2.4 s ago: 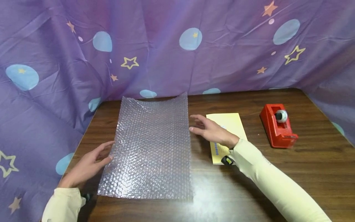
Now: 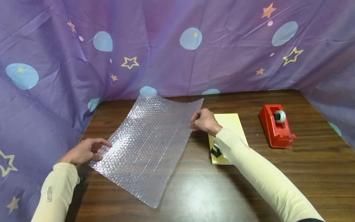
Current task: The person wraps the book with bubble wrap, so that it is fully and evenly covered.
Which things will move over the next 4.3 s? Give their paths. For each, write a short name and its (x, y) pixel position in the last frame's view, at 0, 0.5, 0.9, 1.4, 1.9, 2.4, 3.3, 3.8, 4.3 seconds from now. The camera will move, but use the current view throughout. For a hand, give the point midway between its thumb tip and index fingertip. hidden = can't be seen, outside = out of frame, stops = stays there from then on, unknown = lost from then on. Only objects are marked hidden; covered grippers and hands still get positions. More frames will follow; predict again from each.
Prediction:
clear bubble wrap sheet: (152, 143) (151, 142) (152, 138) (153, 136) stops
left hand: (115, 151) (116, 142) (120, 135) (122, 132) (126, 120) (136, 114) (169, 114) (191, 127) (202, 135)
right hand: (196, 124) (198, 128) (202, 130) (202, 131) (203, 127) (213, 124) (222, 128) (229, 129) (232, 129)

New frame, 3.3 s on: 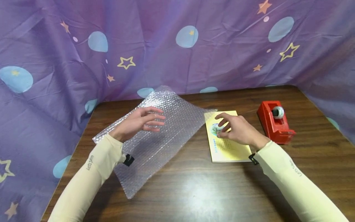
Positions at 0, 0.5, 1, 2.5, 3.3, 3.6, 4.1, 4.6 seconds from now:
yellow book: (227, 138) (227, 138) (227, 138) (229, 134) (231, 134) (233, 134) (234, 125) (232, 119)
left hand: (166, 114) (188, 127) (199, 135) (217, 131) (227, 137) (230, 141) (230, 130) (226, 123)
right hand: (221, 127) (228, 128) (231, 129) (240, 137) (240, 137) (241, 138) (243, 131) (242, 121)

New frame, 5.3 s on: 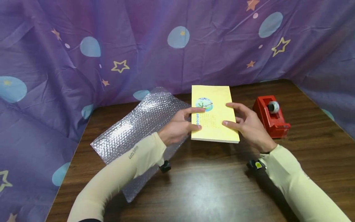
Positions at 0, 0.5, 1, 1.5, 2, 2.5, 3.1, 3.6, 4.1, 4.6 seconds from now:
yellow book: (214, 113) (198, 110) (183, 111) (169, 114) (157, 120) (152, 129) (153, 132) stops
left hand: (208, 119) (193, 119) (179, 119) (166, 123) (154, 128) (149, 137) (150, 140) stops
right hand: (226, 113) (213, 111) (200, 112) (186, 115) (175, 121) (169, 128) (171, 129) (169, 134) (171, 140) (170, 137)

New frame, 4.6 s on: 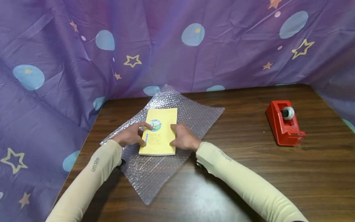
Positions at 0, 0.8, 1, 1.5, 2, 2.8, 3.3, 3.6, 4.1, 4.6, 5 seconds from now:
clear bubble wrap sheet: (160, 139) (160, 139) (160, 139) (160, 139) (160, 139) (160, 139) (160, 139) (157, 139) (158, 138) (159, 134) (160, 131)
right hand: (177, 135) (176, 134) (176, 134) (175, 136) (176, 138) (177, 146) (162, 170) (166, 175) (165, 167) (162, 161) (164, 151)

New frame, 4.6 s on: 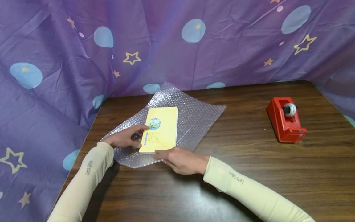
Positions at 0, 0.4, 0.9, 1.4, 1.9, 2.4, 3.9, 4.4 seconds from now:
left hand: (152, 136) (150, 135) (149, 130) (149, 131) (148, 133) (150, 133) (160, 133) (161, 138)
right hand: (163, 159) (165, 149) (167, 138) (174, 136) (177, 134) stops

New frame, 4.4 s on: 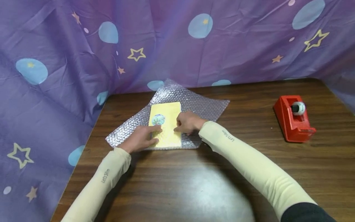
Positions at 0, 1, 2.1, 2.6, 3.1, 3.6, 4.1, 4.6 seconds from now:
right hand: (183, 129) (200, 97) (187, 94) (174, 96) (176, 105) (177, 114) stops

